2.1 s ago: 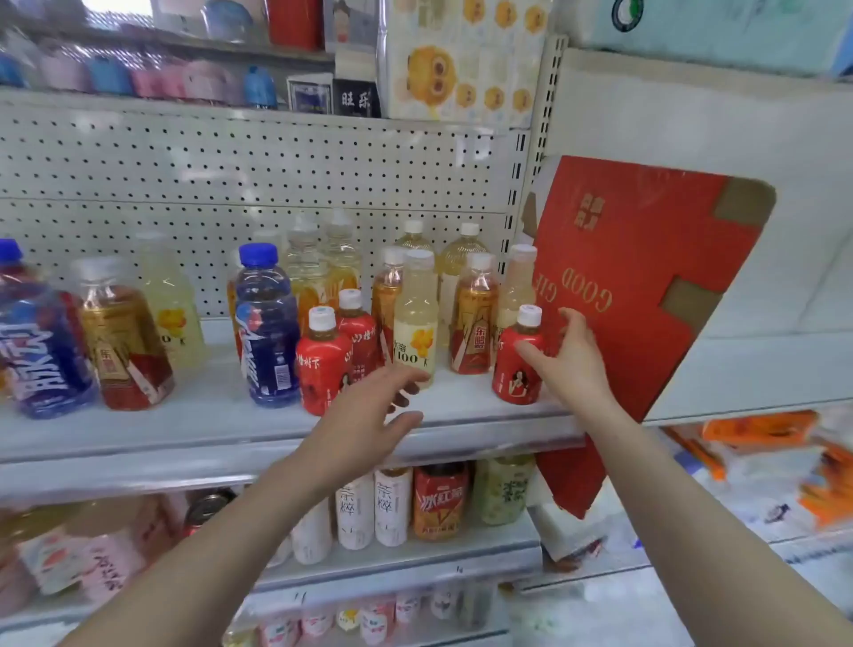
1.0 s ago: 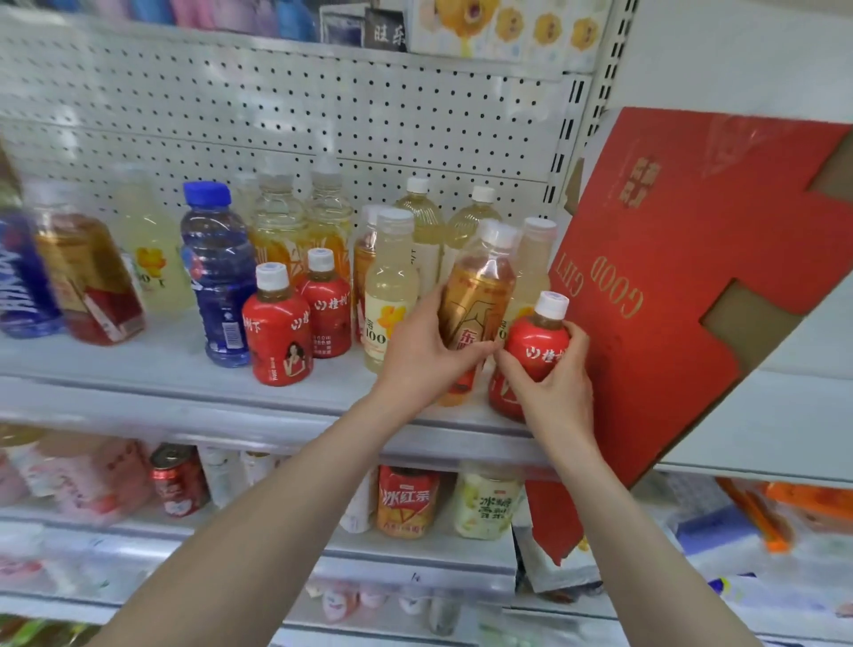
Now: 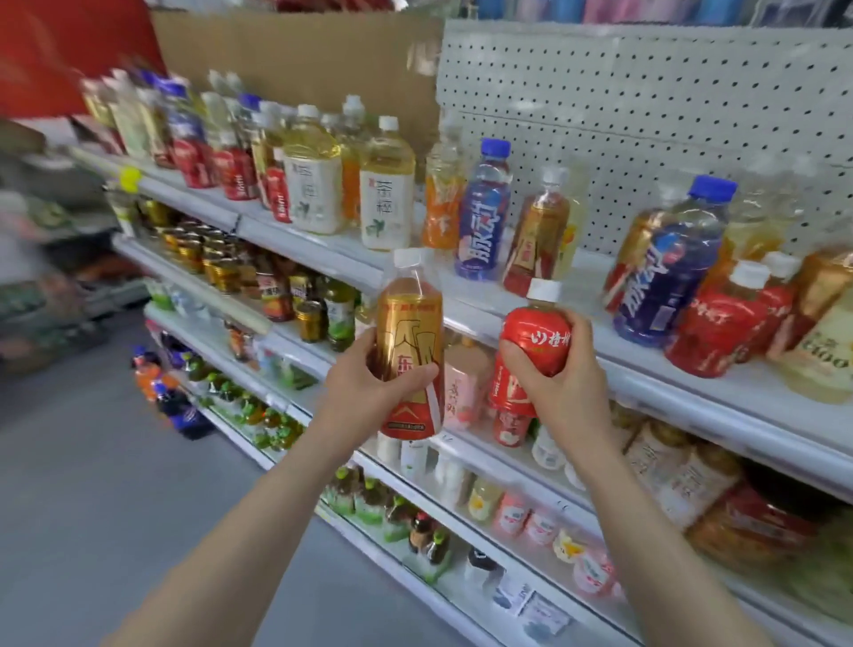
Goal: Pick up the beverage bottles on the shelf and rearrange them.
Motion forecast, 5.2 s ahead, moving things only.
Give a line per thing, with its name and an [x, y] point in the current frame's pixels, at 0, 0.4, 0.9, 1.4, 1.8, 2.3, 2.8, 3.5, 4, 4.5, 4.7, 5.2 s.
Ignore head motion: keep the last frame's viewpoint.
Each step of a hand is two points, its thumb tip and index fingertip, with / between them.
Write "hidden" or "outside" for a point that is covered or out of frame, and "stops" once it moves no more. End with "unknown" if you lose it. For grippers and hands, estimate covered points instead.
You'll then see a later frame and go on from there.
small red juice bottle: [530, 354] [426, 294] [411, 228] [394, 225] [390, 215] [391, 214] [391, 214] [391, 214] [391, 214] hidden hidden hidden
gold and red energy drink bottle: [409, 347] [328, 293] [322, 224] [296, 209] [294, 214] [306, 209] [297, 211] [265, 197] [139, 188] [44, 167] [57, 140] [117, 93]
orange drink bottle with white sports cap: [444, 191] [444, 191] [444, 191] [444, 191] [444, 191] [444, 191] [432, 192] [375, 178] [222, 187] [105, 166] [103, 112] [154, 7]
left hand: [437, 371]/[409, 338] [351, 314]/[331, 288] [335, 239]/[325, 218] [300, 220]/[305, 197] [297, 227]/[302, 200] [311, 223]/[311, 196] [304, 225]/[303, 198] [265, 203]/[275, 190] [147, 196]/[148, 184] [47, 173]/[56, 165] [60, 143]/[70, 139] [116, 96]/[123, 89]
right hand: [503, 345]/[547, 308] [402, 291]/[439, 257] [386, 228]/[428, 200] [375, 216]/[421, 196] [371, 209]/[412, 191] [410, 183]/[454, 163] [420, 192]/[466, 173] [375, 160]/[407, 151] [213, 158]/[256, 152] [109, 147]/[134, 130] [101, 89]/[138, 74] outside

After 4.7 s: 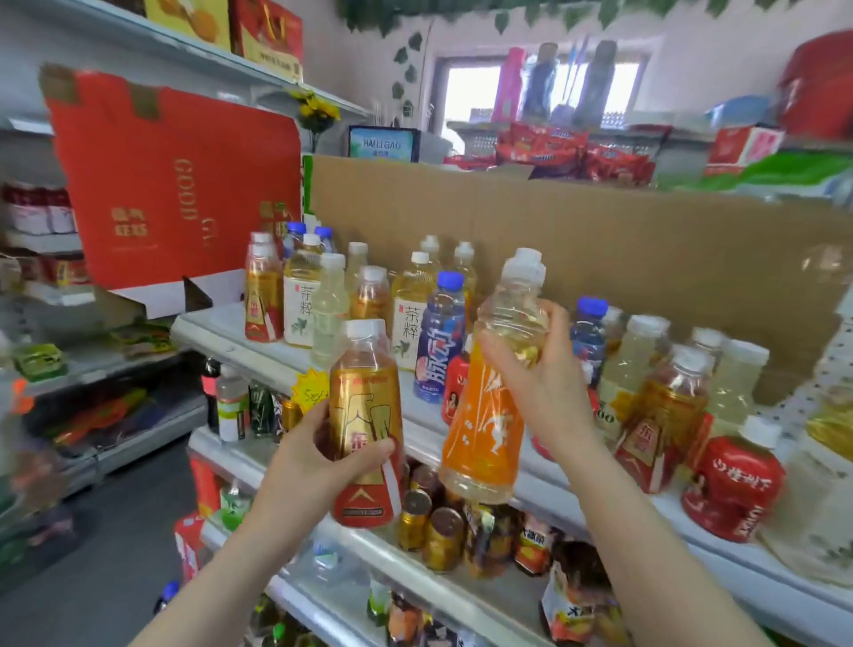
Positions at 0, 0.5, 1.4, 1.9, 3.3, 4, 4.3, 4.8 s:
gold and red energy drink bottle: [367, 426] [384, 295] [365, 329] [357, 336] [139, 306] [178, 298] [181, 301] [195, 298]
orange drink bottle with white sports cap: [496, 380] [506, 192] [472, 283] [459, 315] stops
blue sports drink bottle: [440, 336] [440, 336] [440, 336] [430, 337] [208, 249] [267, 281] stops
left hand: [402, 448]/[365, 407] [397, 306]/[382, 285] [377, 339]/[369, 321] [366, 348]/[361, 327] [148, 316]/[148, 300] [186, 304]/[188, 292] [185, 308]/[191, 295] [190, 309]/[206, 298]
right hand: [481, 333]/[523, 299] [498, 149]/[545, 137] [458, 261]/[470, 265] [425, 279]/[449, 271] [190, 203]/[217, 211] [242, 239]/[270, 236] [225, 268]/[258, 251] [232, 270]/[274, 251]

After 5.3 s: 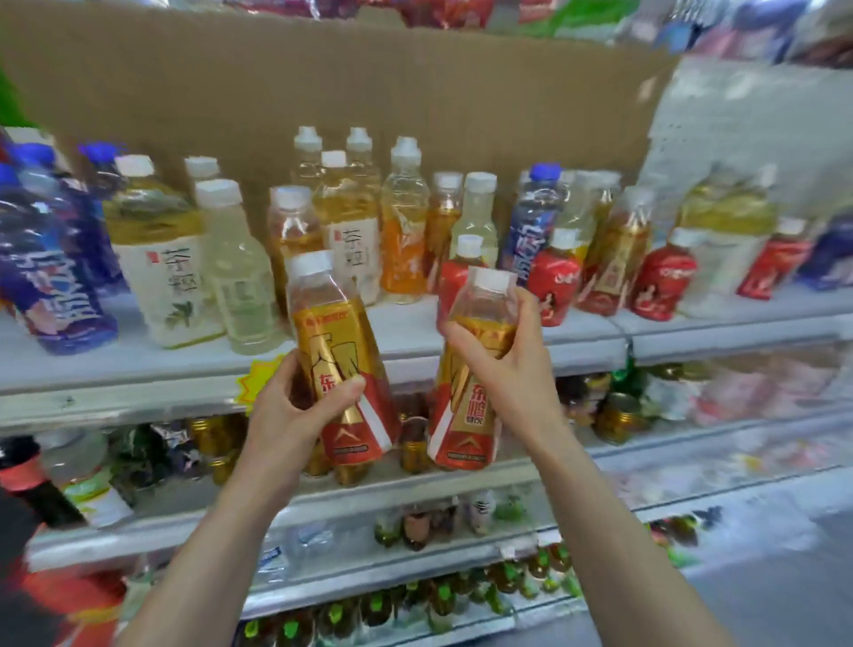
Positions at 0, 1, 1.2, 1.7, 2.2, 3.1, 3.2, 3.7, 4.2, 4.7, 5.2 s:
gold and red energy drink bottle: [339, 360] [650, 281] [638, 277] [593, 322] [574, 318] [599, 293] [598, 295] [608, 288] [632, 265] [631, 244] [646, 242]
gold and red energy drink bottle: [472, 371] [763, 315] [742, 283] [640, 260] [575, 255] [600, 240] stops
pale yellow C100 bottle: [576, 207] [576, 207] [576, 207] [576, 207] [576, 207] [576, 207] [576, 207] [619, 175] [796, 170] [784, 212] [646, 256]
left hand: [363, 386]/[343, 352] [686, 300]/[650, 263] [694, 291]/[628, 260] [651, 329]/[591, 307] [651, 312]/[545, 295] [650, 298]/[590, 269] [652, 298]/[587, 269] [656, 306]/[608, 261] [675, 279]/[623, 245] [653, 255]/[610, 220] [688, 283]/[651, 257]
right hand: [447, 326]/[490, 283] [743, 283]/[790, 238] [728, 263]/[762, 217] [628, 246]/[636, 196] [554, 238]/[571, 191] [641, 178]/[620, 169] [640, 152]/[621, 152] [628, 131]/[628, 125] outside/[837, 72] [828, 117]/[805, 129] [700, 133]/[687, 130]

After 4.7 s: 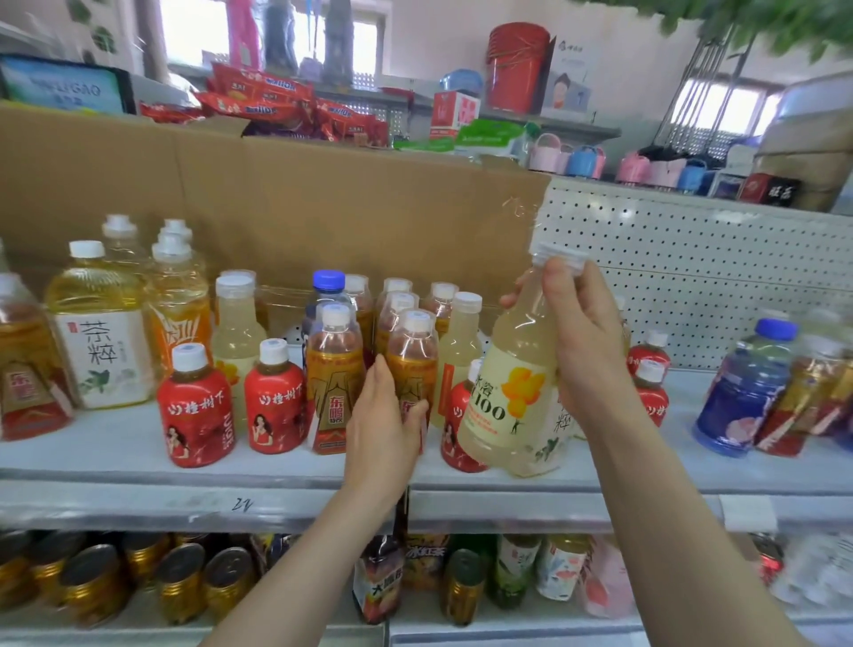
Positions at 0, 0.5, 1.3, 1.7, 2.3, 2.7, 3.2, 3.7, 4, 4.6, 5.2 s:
pale yellow C100 bottle: [520, 367] [396, 393] [368, 368] [486, 425] outside outside outside outside outside stops
pale yellow C100 bottle: [458, 351] [458, 351] [499, 242] [643, 460] outside outside outside outside outside outside outside
left hand: [423, 392]/[378, 344] [430, 438]/[397, 397] [370, 388]/[379, 363] [498, 447]/[494, 414] outside outside outside outside outside outside outside
right hand: [547, 260]/[534, 270] [466, 260]/[481, 254] [528, 178]/[538, 181] [679, 368]/[660, 374] outside outside outside outside outside outside outside

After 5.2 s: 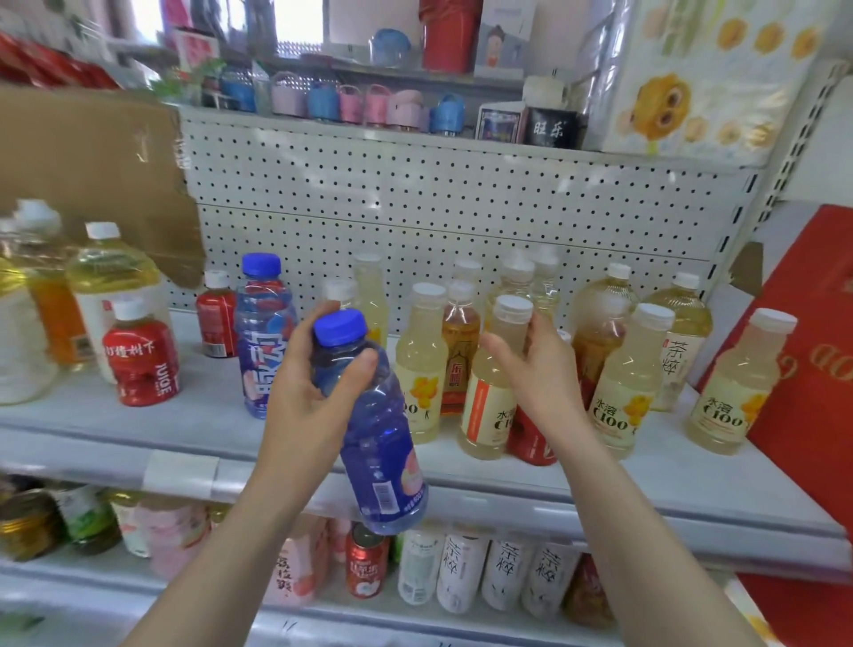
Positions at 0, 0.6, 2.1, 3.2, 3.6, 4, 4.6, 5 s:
pale yellow C100 bottle: [494, 380] [464, 376] [409, 366] [409, 366] hidden hidden hidden hidden
blue sports drink bottle: [371, 424] [344, 454] [349, 478] [57, 586] outside outside outside outside
gold and red energy drink bottle: [457, 347] [457, 347] [464, 372] [229, 446] outside outside outside outside
left hand: [370, 356]/[347, 307] [338, 375]/[326, 332] [342, 400]/[327, 366] outside outside outside outside outside
right hand: [482, 333]/[510, 309] [451, 329]/[485, 292] [475, 310]/[475, 291] [167, 481]/[238, 414] outside outside outside outside

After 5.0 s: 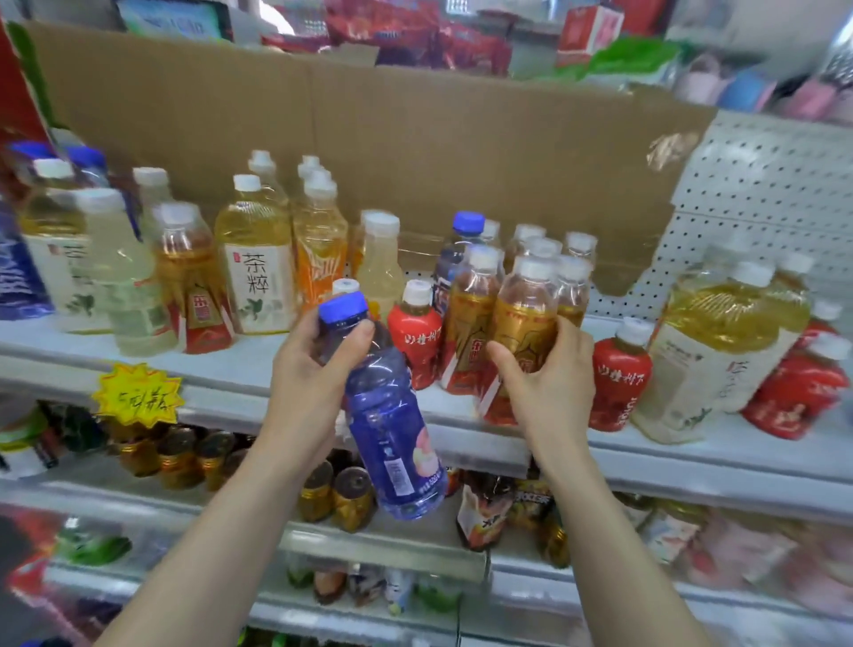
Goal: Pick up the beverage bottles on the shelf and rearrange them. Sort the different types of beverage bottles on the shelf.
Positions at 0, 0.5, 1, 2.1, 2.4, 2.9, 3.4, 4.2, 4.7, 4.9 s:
blue sports drink bottle: [13, 260] [13, 260] [13, 260] [13, 260] [13, 260] [13, 260] [13, 260] outside outside outside
blue sports drink bottle: [382, 410] [373, 422] [338, 357] outside outside outside outside outside [5, 238] [19, 228]
blue sports drink bottle: [457, 260] [457, 260] [445, 266] outside outside outside [21, 170] stops
left hand: [375, 327]/[367, 310] [360, 338]/[358, 313] [313, 265]/[313, 250] outside outside outside outside outside outside outside
right hand: [492, 338]/[546, 315] [517, 303]/[594, 277] [431, 225]/[464, 230] outside outside outside outside outside outside/[29, 223] [4, 251]/[53, 208]

